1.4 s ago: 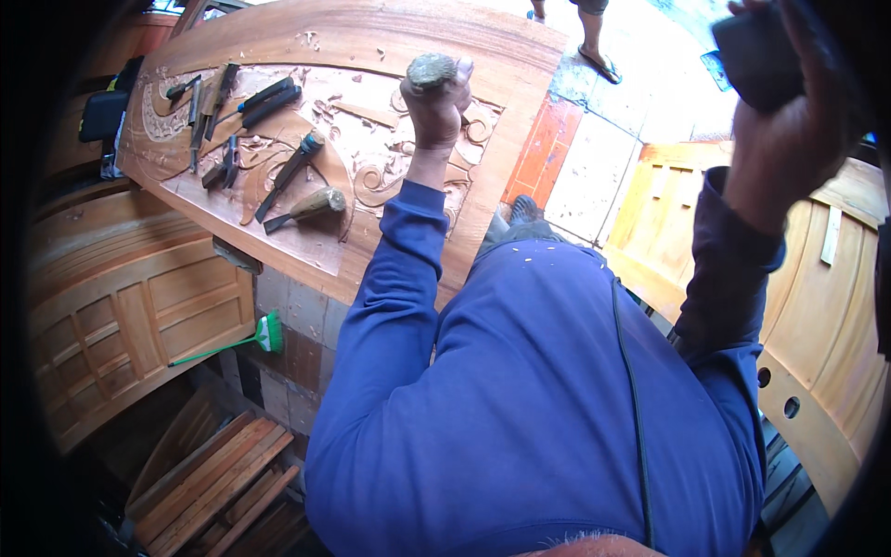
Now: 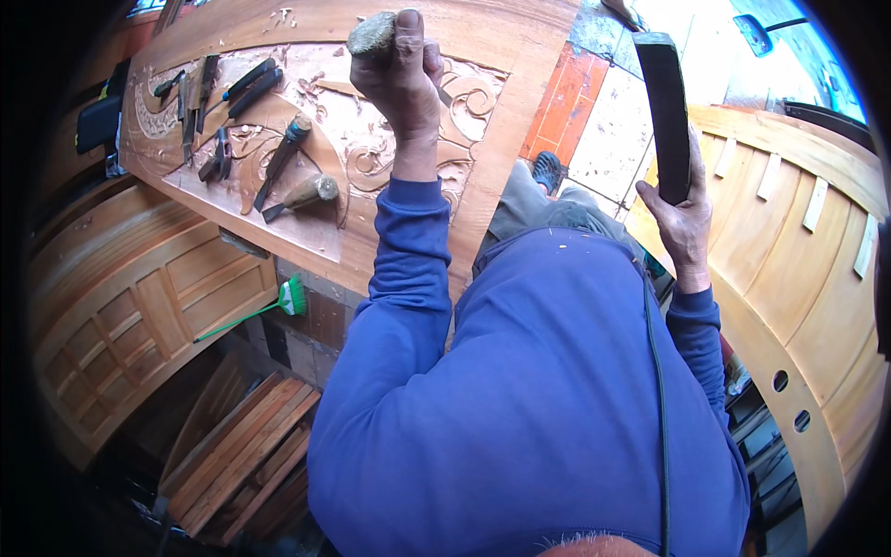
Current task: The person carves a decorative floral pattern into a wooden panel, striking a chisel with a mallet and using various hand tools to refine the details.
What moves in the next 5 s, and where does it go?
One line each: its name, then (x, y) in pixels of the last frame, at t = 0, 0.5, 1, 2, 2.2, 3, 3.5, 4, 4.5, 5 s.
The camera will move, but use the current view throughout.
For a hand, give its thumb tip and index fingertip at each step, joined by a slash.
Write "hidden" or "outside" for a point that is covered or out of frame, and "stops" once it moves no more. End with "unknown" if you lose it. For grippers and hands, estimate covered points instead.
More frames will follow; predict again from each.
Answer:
dark wooden block mallet: (667, 118) (758, 85) (438, 20) (642, 221) (647, 204) (675, 151) (817, 111) outside (649, 13) (778, 28)
chisel with a worn wooden handle: (381, 45) (405, 56) (396, 67) (445, 147) (364, 81) outside (468, 2) (467, 3) outside outside
left hand: (410, 15)/(417, 36) (434, 26)/(441, 47) (442, 41)/(435, 58) (506, 149)/(459, 114) (404, 66)/(413, 63) (511, 11)/(473, 27) (518, 16)/(484, 27) (509, 24)/(489, 28) (552, 19)/(535, 17) outside
right hand: (643, 185)/(683, 130) (699, 127)/(746, 81) (580, 51)/outside (643, 259)/(657, 223) (647, 245)/(664, 207) (667, 199)/(693, 161) (745, 125)/(805, 113) (611, 54)/outside (629, 86)/(667, 22) (723, 38)/(753, 12)

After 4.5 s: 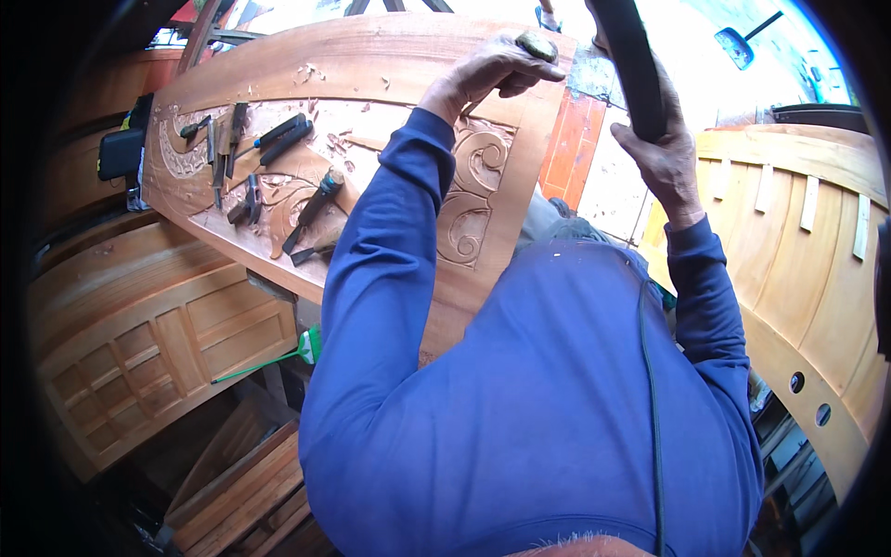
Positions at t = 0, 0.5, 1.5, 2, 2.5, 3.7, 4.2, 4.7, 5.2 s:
dark wooden block mallet: (631, 58) (736, 47) (632, 39) outside (429, 54) (565, 21) (636, 94) (611, 90) (638, 44)
chisel with a worn wooden handle: (529, 52) (465, 40) (450, 58) (426, 36) hidden (434, 137) (378, 113) (367, 115) (376, 89)
left hand: (551, 76)/(537, 74) (503, 54)/(482, 52) (495, 64)/(473, 69) (470, 33)/(451, 47) (457, 76)/(447, 76) (487, 111)/(473, 126) (388, 105)/(366, 96) (361, 81)/(381, 86) (385, 52)/(397, 80)
right hand: (621, 128)/(647, 65) (690, 71)/(714, 38) (611, 89)/(644, 13) outside (534, 45)/(452, 23) (581, 78)/(572, 8) (623, 166)/(647, 109) (607, 169)/(627, 104) (614, 116)/(642, 51)

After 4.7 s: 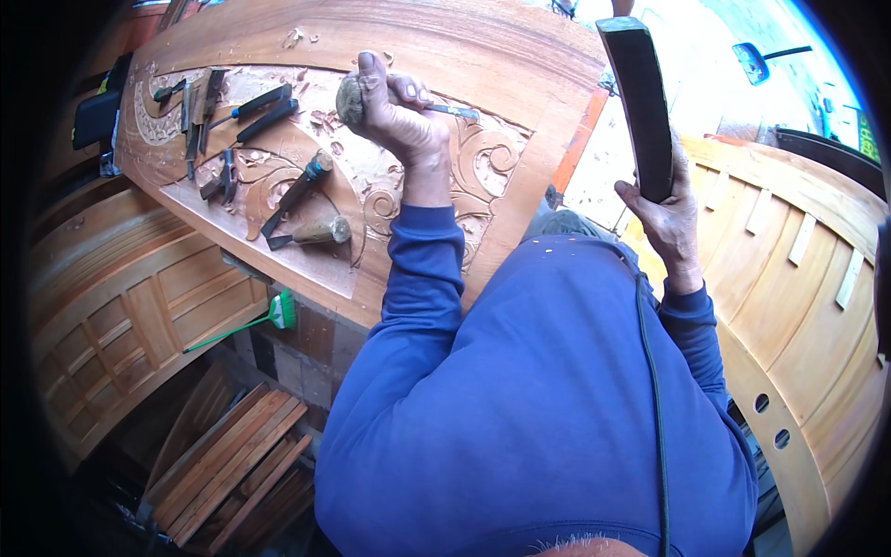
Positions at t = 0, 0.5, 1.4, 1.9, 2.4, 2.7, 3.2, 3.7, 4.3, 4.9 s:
dark wooden block mallet: (642, 109) (691, 78) (511, 8) (770, 50) (581, 14) (613, 35) (756, 47) (431, 72) (546, 26) (506, 57)
chisel with a worn wooden handle: (365, 102) (378, 71) (410, 20) (420, 48) (439, 61) (423, 42) (412, 57) (419, 127) (428, 217) (421, 237)
left hand: (361, 60)/(384, 67) (395, 28)/(405, 62) (446, 9)/(442, 21) (466, 25)/(449, 57) (489, 39)/(479, 63) (468, 20)/(454, 46) (461, 33)/(445, 64) (468, 73)/(456, 86) (474, 171)/(466, 188) (433, 238)/(410, 217)
right hand: (621, 190)/(655, 126) (647, 147)/(691, 84) (602, 65)/outside unknown

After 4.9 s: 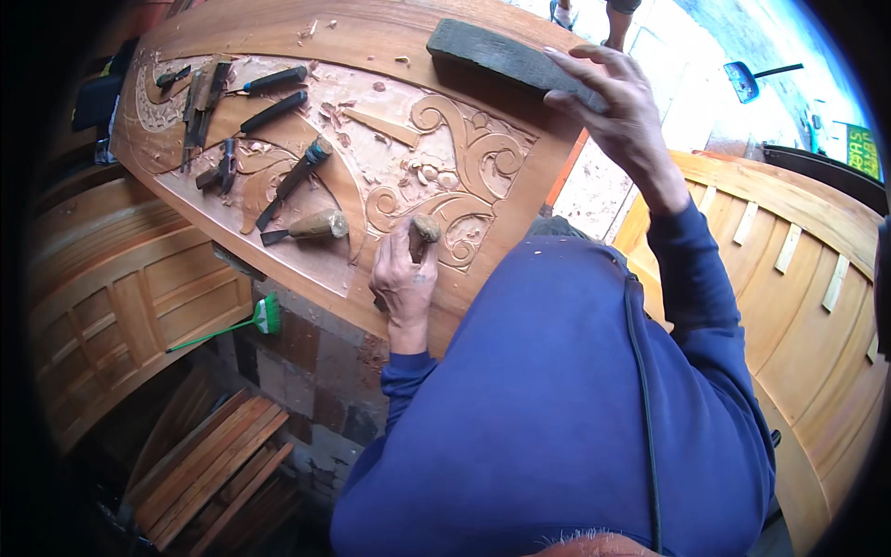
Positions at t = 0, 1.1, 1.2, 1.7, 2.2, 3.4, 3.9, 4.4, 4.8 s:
chisel with a worn wooden handle: (420, 237) (418, 227) (419, 227) (429, 224) (419, 219) (415, 218) (412, 213) stops
left hand: (433, 239)/(411, 216) (427, 225)/(408, 214) (429, 224)/(410, 213) (440, 226)/(417, 210) (428, 226)/(406, 212) (423, 220)/(397, 201) (425, 218)/(394, 199) (420, 217)/(391, 203) (416, 216)/(390, 200)
right hand: (555, 98)/(551, 51) outside outside outside/(448, 538) (624, 348)/(646, 317) unknown

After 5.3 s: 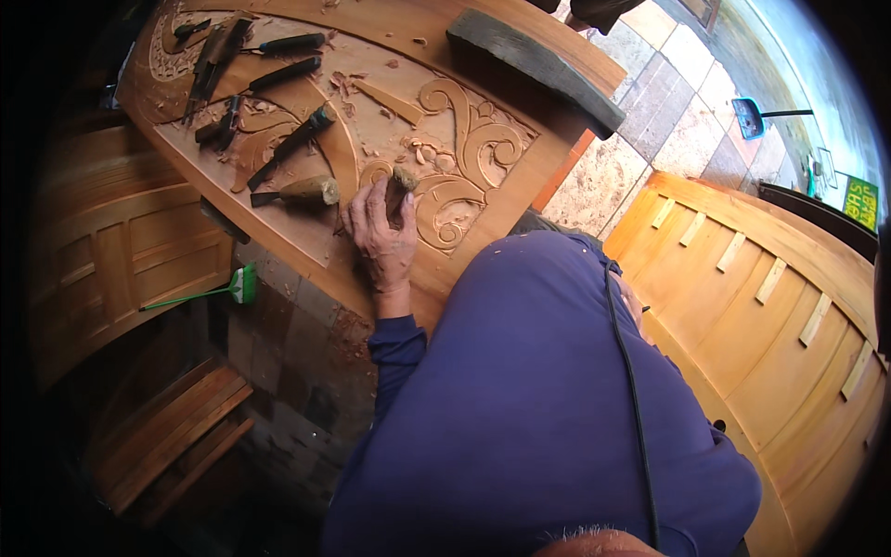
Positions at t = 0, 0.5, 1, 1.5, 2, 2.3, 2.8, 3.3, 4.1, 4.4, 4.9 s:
dark wooden block mallet: (537, 70) (537, 70) (537, 70) (537, 70) (537, 70) (537, 70) (537, 70) (524, 56) (681, 144) (689, 153) (731, 129)
chisel with a worn wooden handle: (398, 191) (398, 192) (398, 189) (396, 192) (398, 187) (397, 192) (397, 192) (373, 181) (458, 68) (456, 64) (456, 73)
left hand: (409, 197)/(385, 177) (408, 197)/(386, 178) (408, 197)/(386, 177) (406, 199)/(383, 181) (409, 195)/(386, 176) (408, 198)/(384, 180) (406, 197)/(384, 178) (409, 174)/(350, 144) (491, 41)/(472, 67) (486, 38)/(471, 69) (487, 48)/(472, 79)

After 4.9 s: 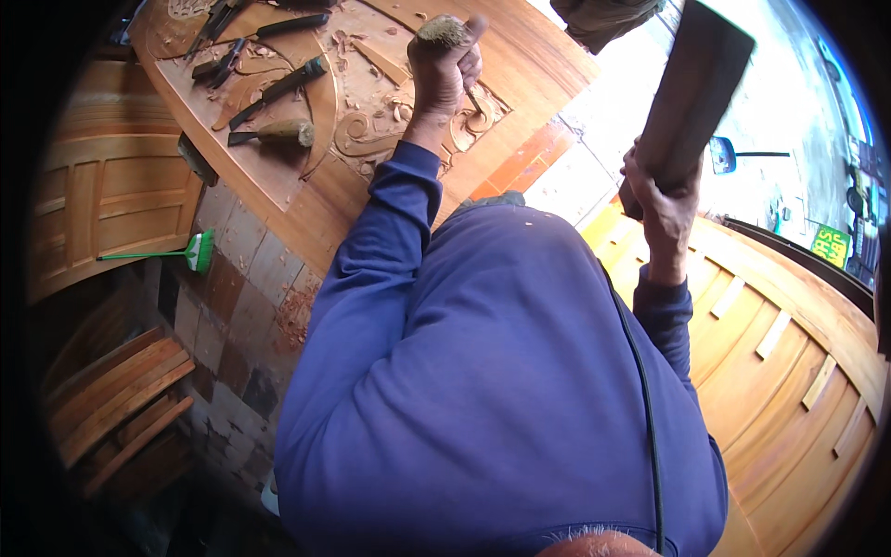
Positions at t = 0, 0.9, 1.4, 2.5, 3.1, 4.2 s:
dark wooden block mallet: (689, 109) (555, 50) (706, 77) (577, 93) (568, 56) (562, 26)
chisel with a worn wooden handle: (444, 39) (435, 33) (475, 52) (440, 180) (456, 199) (439, 189)
left hand: (476, 21)/(457, 48) (470, 28)/(459, 49) (518, 46)/(486, 64) (502, 163)/(476, 170) (457, 218)/(448, 153) (444, 206)/(410, 156)
right hand: (632, 161)/(674, 121) (590, 125)/(602, 54) (651, 132)/(711, 87) (586, 164)/(610, 102) (539, 83)/(562, 66) (536, 72)/(555, 47)

